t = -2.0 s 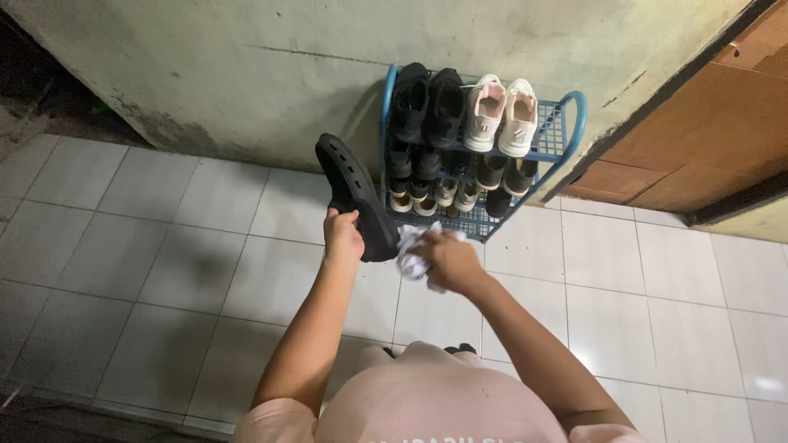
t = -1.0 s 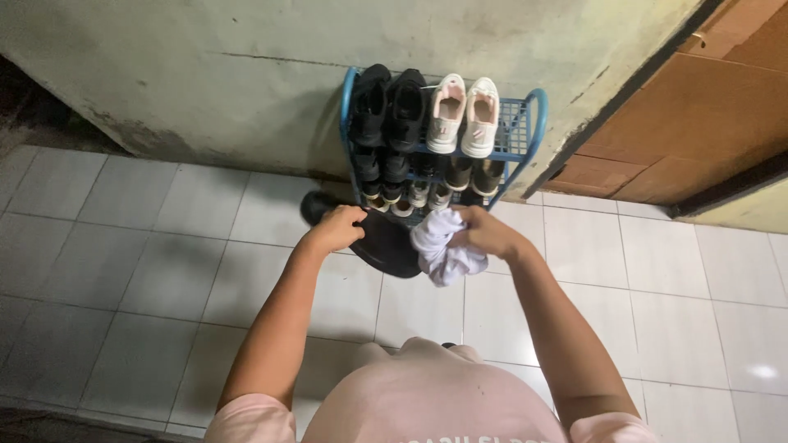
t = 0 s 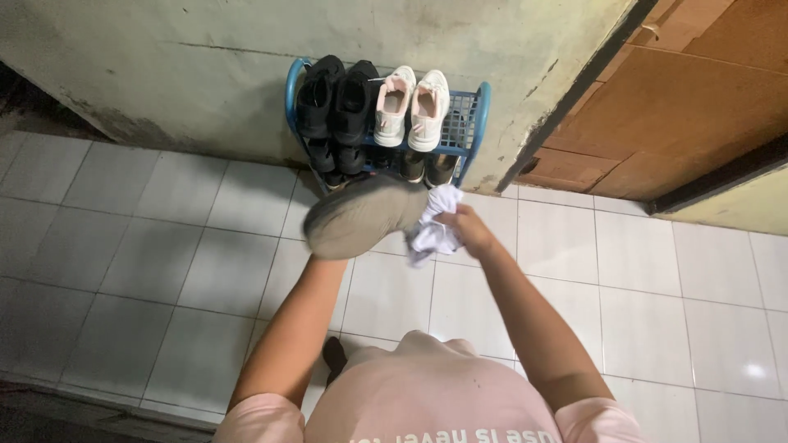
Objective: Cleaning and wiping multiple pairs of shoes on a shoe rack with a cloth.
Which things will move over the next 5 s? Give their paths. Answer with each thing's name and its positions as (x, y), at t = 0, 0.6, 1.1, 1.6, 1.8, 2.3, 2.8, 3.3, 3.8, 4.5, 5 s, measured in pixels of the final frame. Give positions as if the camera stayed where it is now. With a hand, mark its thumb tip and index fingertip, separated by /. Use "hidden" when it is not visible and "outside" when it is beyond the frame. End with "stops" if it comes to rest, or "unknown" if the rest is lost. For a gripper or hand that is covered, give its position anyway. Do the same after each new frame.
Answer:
white cloth: (436, 224) (427, 261) (439, 276) (466, 284) (463, 287) (464, 287) (470, 283) (470, 261) (479, 239) (503, 327) (494, 288)
black rubber clog: (366, 215) (402, 211) (437, 234) (446, 254) (440, 248) (445, 233) (446, 233) (444, 239) (451, 225) (469, 229) (468, 233)
black rubber clog: (444, 202) (444, 202) (444, 202) (444, 202) (444, 202) (444, 202) (444, 202) (444, 202) (476, 211) (493, 253) (494, 244)
left hand: (368, 199)/(382, 185) (389, 195)/(404, 201) (436, 228)/(428, 231) (420, 298)/(427, 279) (421, 300)/(434, 284) (427, 299)/(442, 280) (435, 292)/(445, 272) (431, 299)/(442, 285) (443, 284)/(453, 270) (460, 280)/(467, 266) (457, 276)/(467, 268)
right hand: (438, 217)/(432, 215) (436, 273)/(431, 214) (449, 283)/(440, 257) (472, 281)/(462, 257) (466, 285)/(460, 269) (468, 291)/(466, 269) (473, 289)/(468, 257) (469, 263)/(476, 223) (482, 248)/(490, 232) (509, 332)/(511, 319) (498, 293)/(502, 277)

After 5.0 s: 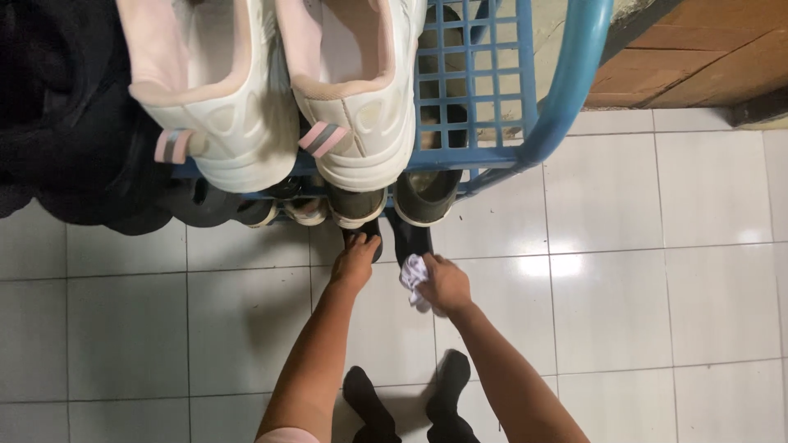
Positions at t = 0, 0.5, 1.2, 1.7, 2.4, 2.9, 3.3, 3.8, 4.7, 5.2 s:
white cloth: (415, 281) (398, 245) (376, 272) (379, 260) (366, 264) (362, 276) (329, 359) outside hidden hidden
black rubber clog: (364, 235) hidden hidden hidden hidden (375, 223) (375, 223) hidden hidden hidden
black rubber clog: (412, 239) hidden hidden (404, 224) stops
black mule with tan insole: hidden hidden hidden hidden (335, 237) (336, 231) (316, 246) (283, 290) (292, 315) (260, 321)
left hand: (361, 259)/(375, 244) (378, 236)/(388, 224) (360, 240)/(351, 228) (359, 226)/(348, 214) (346, 229)/(326, 214) (330, 237)/(322, 218) (306, 287)/(301, 266) (276, 358)/(268, 328) (276, 369)/(275, 336) (249, 384)/(243, 356)
right hand: (420, 287)/(425, 261) (401, 233)/(405, 219) (374, 256)/(387, 221) (383, 257)/(396, 238) (375, 261)/(386, 228) (367, 270)/(379, 232) (350, 299)/(340, 252) (363, 312)/(345, 281) (140, 234)/(50, 81) (316, 194)/(332, 184)

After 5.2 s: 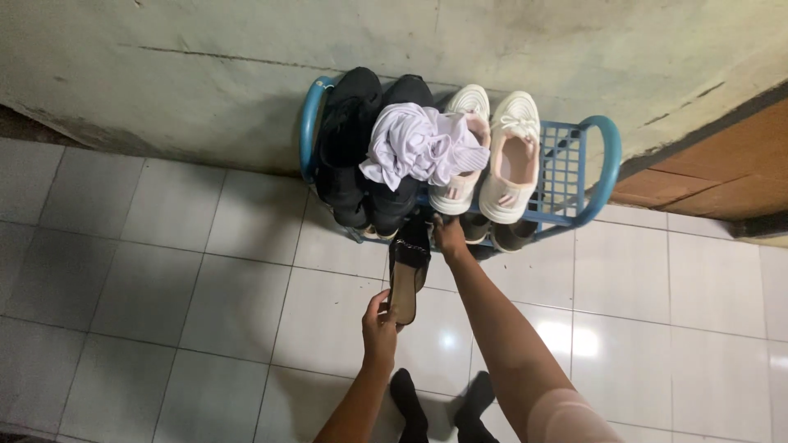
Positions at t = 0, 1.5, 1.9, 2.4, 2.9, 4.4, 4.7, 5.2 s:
black mule with tan insole: (408, 271) (409, 261) (420, 246) (426, 212) (428, 248) stops
glossy black slide sandal: hidden (443, 224) (460, 290) (510, 313) (529, 183) (519, 173) stops
glossy black slide sandal: hidden (432, 218) (448, 250) (509, 261) (533, 134) (527, 135) stops
left hand: (397, 306)/(393, 291) (397, 294)/(392, 278) (416, 262)/(411, 247) (425, 233)/(422, 225) (485, 234)/(486, 196) (472, 207)/(483, 186) (470, 204)/(483, 182) (466, 209)/(483, 177)
right hand: (435, 216)/(445, 213) (439, 221)/(454, 216) (469, 333)/(479, 315) (517, 370)/(520, 348) (532, 232)/(527, 213) (511, 212)/(541, 197) (510, 207)/(538, 200) (517, 206)/(534, 199)

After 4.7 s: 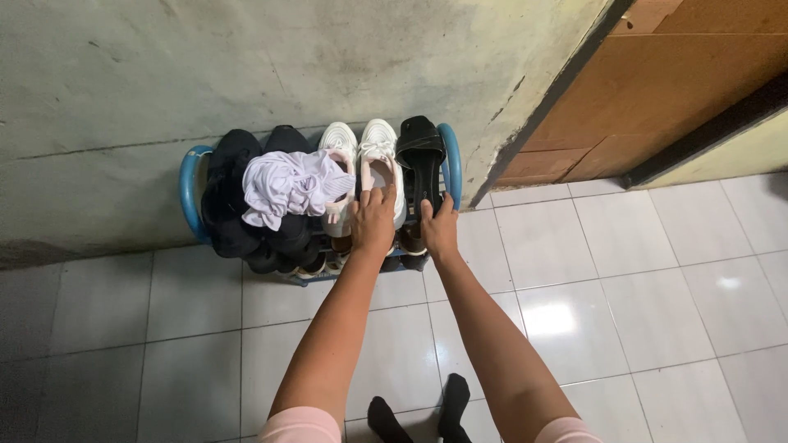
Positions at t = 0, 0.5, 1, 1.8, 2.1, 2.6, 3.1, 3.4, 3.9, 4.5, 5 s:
glossy black slide sandal: (421, 170) (420, 170) (424, 172) (389, 206) (408, 212) (426, 238) (439, 254) (439, 241) (431, 239) (441, 236) (447, 234)
glossy black slide sandal: (420, 137) (418, 137) (420, 141) (406, 224) (392, 246) (389, 237) (370, 218) (378, 212) (370, 200) (378, 203) (381, 213)
left hand: (386, 208)/(391, 186) (384, 213)/(390, 182) (395, 218)/(395, 181) (406, 225)/(387, 208) (407, 249)/(391, 225) (361, 236)/(374, 234) (367, 236)/(352, 213) (366, 225)/(351, 217) (379, 226)/(357, 204) (370, 218)/(337, 194) (356, 207)/(365, 212)
right hand: (424, 204)/(447, 193) (429, 201)/(444, 193) (417, 215)/(437, 188) (398, 280)/(411, 245) (437, 215)/(449, 192) (469, 194)/(467, 189) (504, 241)/(505, 237) (499, 251)/(503, 247) (475, 250)/(462, 234) (490, 235)/(477, 223) (496, 233)/(485, 225)

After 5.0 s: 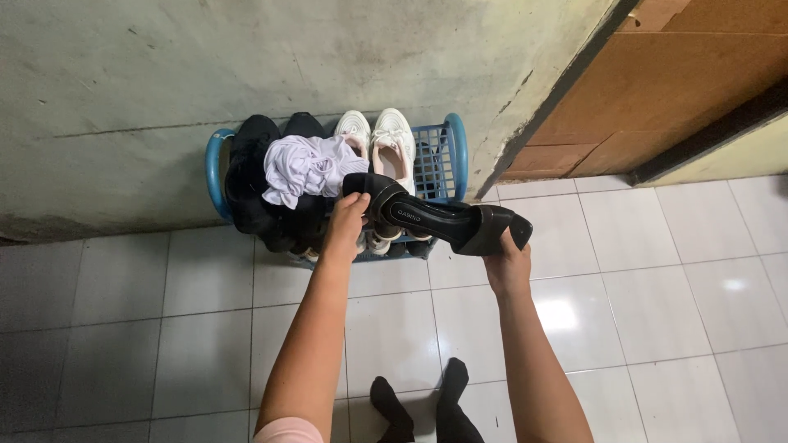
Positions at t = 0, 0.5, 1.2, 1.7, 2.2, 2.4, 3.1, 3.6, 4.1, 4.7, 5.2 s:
glossy black slide sandal: (456, 224) (452, 221) (444, 219) (446, 218) (430, 225) (432, 190) (427, 181) (424, 181) (429, 176) (430, 176) (433, 167)
glossy black slide sandal: (390, 201) (395, 199) (386, 203) (391, 194) (416, 170) (430, 136) (423, 140) (419, 140) (424, 136) (425, 131) (430, 130)
left hand: (366, 194)/(375, 199) (377, 199)/(376, 197) (346, 181)/(344, 165) (358, 169)/(364, 155) (389, 134)/(372, 117) (398, 170)/(389, 155) (411, 222)/(392, 193) (394, 201)/(385, 198) (391, 207)/(384, 194) (394, 212)/(380, 176) (407, 213)/(407, 184)
right hand: (505, 224)/(495, 216) (498, 225)/(478, 213) (491, 217)/(487, 195) (482, 224)/(462, 210) (445, 257)/(436, 241) (440, 218)/(438, 202) (438, 202)/(440, 197) (436, 202)/(441, 197) (443, 198)/(448, 197) (440, 211)/(458, 205) (414, 201)/(433, 167)

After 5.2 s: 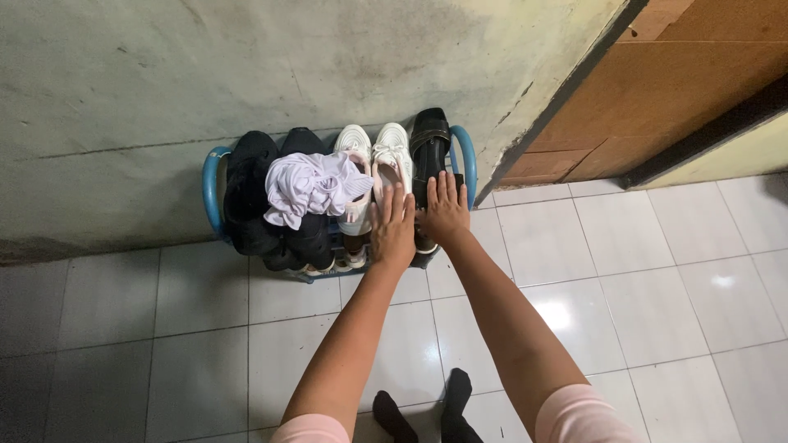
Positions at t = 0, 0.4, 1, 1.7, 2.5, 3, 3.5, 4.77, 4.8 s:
white cloth: (314, 186) (314, 186) (314, 186) (286, 209) (282, 364) outside outside outside outside
left hand: (408, 222)/(408, 194) (395, 251)/(394, 220) (324, 281)/(340, 270) (316, 253)/(287, 233) (235, 331)/(243, 303) outside outside outside outside
right hand: (415, 210)/(433, 176) (402, 241)/(403, 215) (342, 305)/(333, 282) (309, 226)/(294, 181) (304, 298)/(274, 294) outside outside outside outside

